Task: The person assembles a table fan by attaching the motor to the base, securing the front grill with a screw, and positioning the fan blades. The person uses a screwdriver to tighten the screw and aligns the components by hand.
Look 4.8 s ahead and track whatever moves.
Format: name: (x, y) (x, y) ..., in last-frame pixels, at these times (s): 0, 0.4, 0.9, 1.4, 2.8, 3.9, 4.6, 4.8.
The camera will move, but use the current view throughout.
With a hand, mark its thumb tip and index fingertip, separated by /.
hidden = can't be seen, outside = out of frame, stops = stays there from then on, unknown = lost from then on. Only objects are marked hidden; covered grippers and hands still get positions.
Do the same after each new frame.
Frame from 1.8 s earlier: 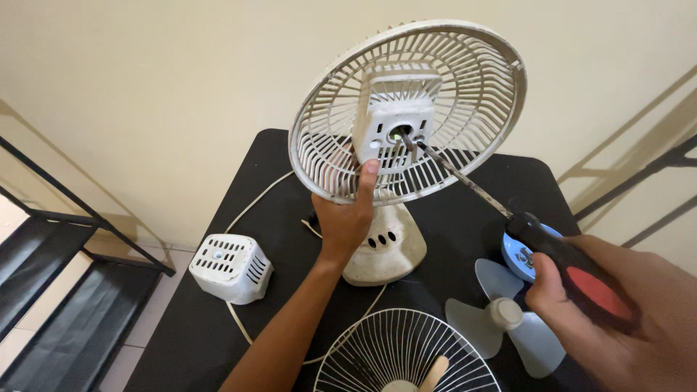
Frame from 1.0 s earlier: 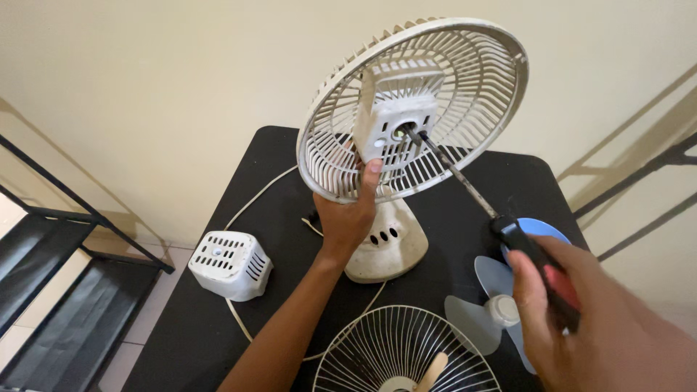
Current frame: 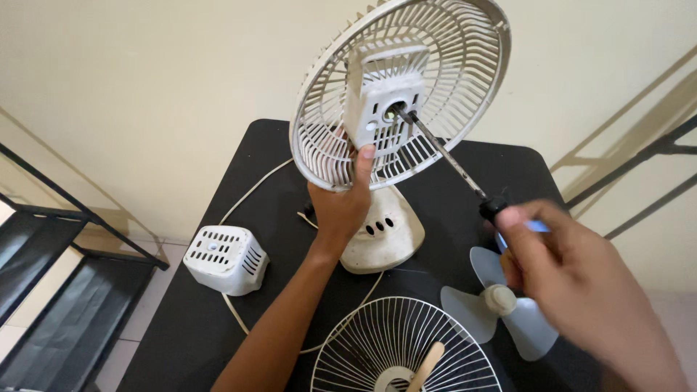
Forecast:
screwdriver with black and red handle: (492, 206) (505, 201) (501, 195) (497, 207) (511, 195) (515, 198) (503, 205) (499, 204)
left hand: (369, 151)/(358, 132) (371, 150)/(363, 133) (365, 149)/(356, 132) (369, 150)/(366, 143) stops
right hand: (497, 228)/(512, 231) (510, 222)/(534, 222) (503, 225)/(532, 195) (504, 241)/(541, 210) (515, 223)/(544, 205) (520, 225)/(545, 212) (513, 232)/(531, 229) (509, 222)/(509, 233)

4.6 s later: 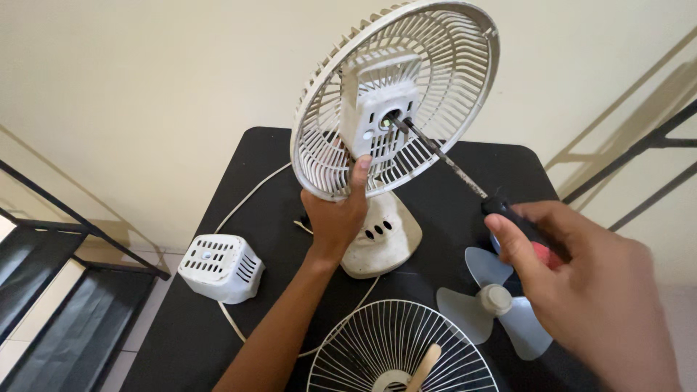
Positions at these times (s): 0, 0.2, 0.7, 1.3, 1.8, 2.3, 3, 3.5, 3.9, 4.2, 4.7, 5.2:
screwdriver with black and red handle: (493, 206) (489, 205) (499, 199) (501, 192) (503, 199) (506, 189) (505, 192) (510, 189) (496, 198) (496, 196) (503, 194) (498, 202)
right hand: (503, 232)/(521, 229) (499, 222)/(500, 233) (513, 227)/(534, 222) (514, 231)/(540, 195) (511, 231)/(534, 194) (518, 228)/(542, 188) (515, 234)/(531, 191) (524, 216)/(546, 198) (512, 229)/(544, 203) (509, 223)/(532, 203) (510, 224)/(537, 194) (506, 231)/(529, 202)

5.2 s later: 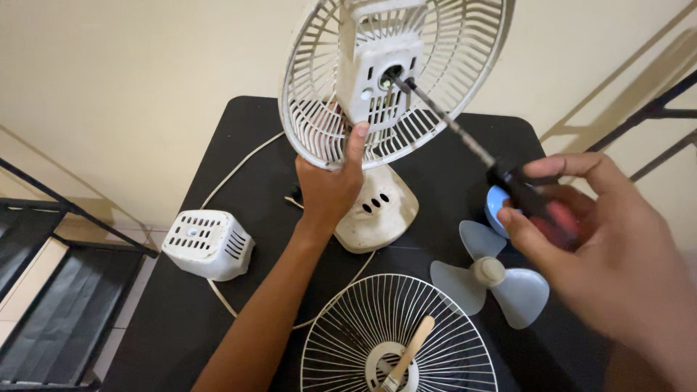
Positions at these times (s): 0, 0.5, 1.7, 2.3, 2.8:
right hand: (507, 203)/(532, 172) (530, 184)/(564, 162) (517, 210)/(550, 175) (499, 212)/(505, 197) (502, 198)/(500, 202)

